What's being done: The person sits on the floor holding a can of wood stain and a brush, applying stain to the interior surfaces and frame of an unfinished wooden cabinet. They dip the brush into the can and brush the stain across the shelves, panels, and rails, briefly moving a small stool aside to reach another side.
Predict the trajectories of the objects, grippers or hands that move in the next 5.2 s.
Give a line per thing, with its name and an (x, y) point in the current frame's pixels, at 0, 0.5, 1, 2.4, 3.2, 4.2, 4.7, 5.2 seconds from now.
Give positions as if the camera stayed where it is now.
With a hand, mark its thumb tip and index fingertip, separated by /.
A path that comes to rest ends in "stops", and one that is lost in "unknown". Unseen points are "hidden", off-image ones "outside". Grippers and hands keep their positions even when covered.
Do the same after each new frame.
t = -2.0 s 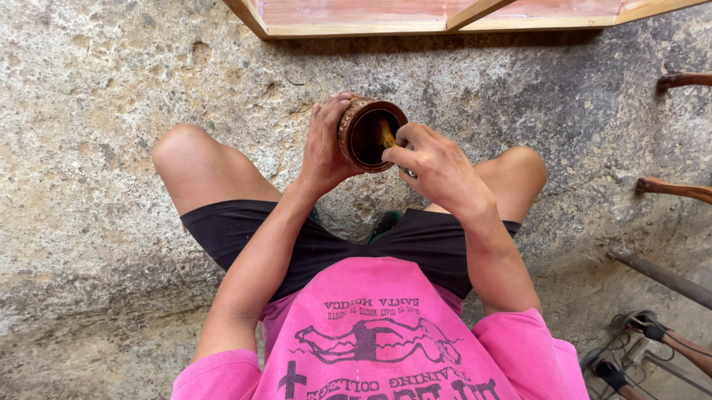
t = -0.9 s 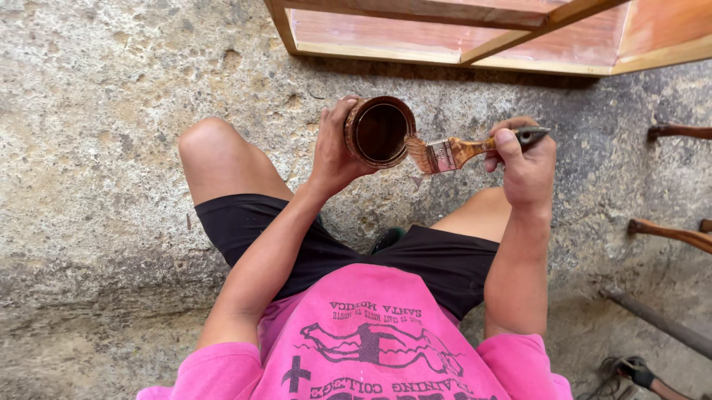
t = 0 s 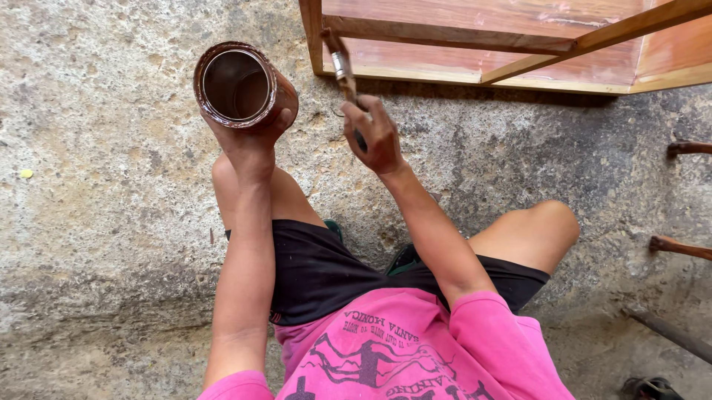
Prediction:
can of wood stain: (243, 89) (249, 81) (254, 81) (271, 73) (264, 91) (290, 98) (363, 126) (369, 142)
paintbrush: (346, 84) (337, 89) (339, 80) (460, 71) (529, 87) (525, 98) (425, 154) (397, 165)
left hand: (294, 109)/(217, 72) (299, 104)/(222, 67) (303, 104)/(227, 65) (318, 100)/(249, 55) (305, 118)/(240, 78) (326, 125)/(270, 80) (375, 154)/(339, 94) (380, 166)/(347, 108)
right hand: (345, 109)/(344, 98) (332, 112)/(333, 105) (330, 102)/(332, 97) (478, 79)/(469, 73) (549, 107)/(539, 86) (562, 103)/(542, 96) (442, 189)/(442, 169) (412, 188)/(393, 169)

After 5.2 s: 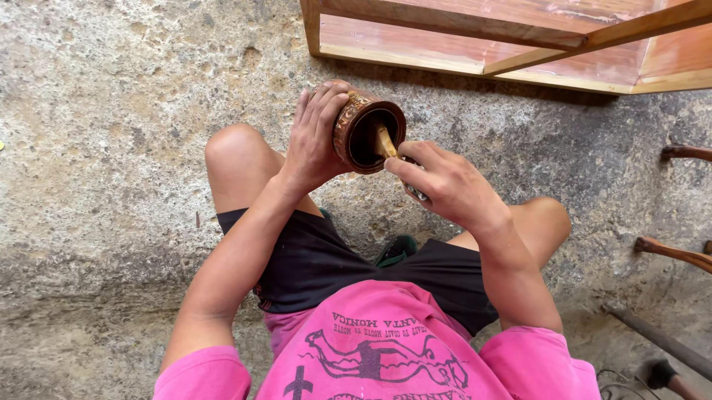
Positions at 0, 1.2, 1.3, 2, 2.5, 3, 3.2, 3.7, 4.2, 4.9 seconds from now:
can of wood stain: (365, 132) (374, 136) (374, 135) (354, 123) (346, 121) (351, 121) (350, 125) (352, 92) (343, 93) (330, 92)
paintbrush: (394, 159) (453, 147) (453, 148) (497, 87) (512, 79) (503, 70) (493, 74) (497, 76) (481, 76) (476, 72)
left hand: (375, 158)/(343, 96) (378, 158)/(354, 98) (377, 158)/(353, 98) (370, 151)/(329, 84) (367, 150)/(322, 83) (368, 153)/(329, 84) (366, 157)/(327, 87) (377, 136)/(352, 78) (371, 126)/(331, 71) (359, 122)/(326, 74)
right hand: (408, 183)/(389, 163) (458, 145)/(463, 138) (459, 143)/(462, 140) (474, 98)/(475, 84) (487, 78)/(490, 66) (480, 67)/(483, 62) (470, 63)/(474, 66) (474, 70)/(476, 70) (476, 64)/(466, 64) (469, 60)/(468, 50)

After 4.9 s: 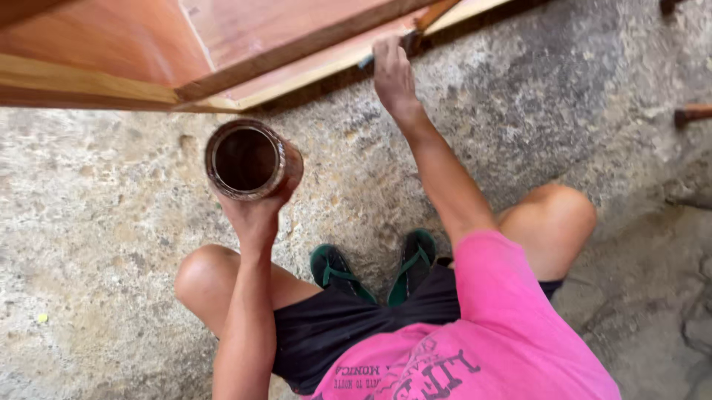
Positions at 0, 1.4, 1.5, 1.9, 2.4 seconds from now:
can of wood stain: (251, 160) (257, 158) (255, 158) (249, 155) (224, 166)
paintbrush: (396, 48) (402, 46) (381, 56) (352, 56) (352, 59)
left hand: (295, 171)/(240, 145) (298, 174)/(234, 150) (297, 171)/(234, 149) (293, 170)/(227, 148) (272, 176)/(199, 161)
right hand: (382, 40)/(375, 31) (392, 46)/(392, 32) (379, 55)/(375, 41) (357, 40)/(356, 48) (343, 45)/(344, 46)

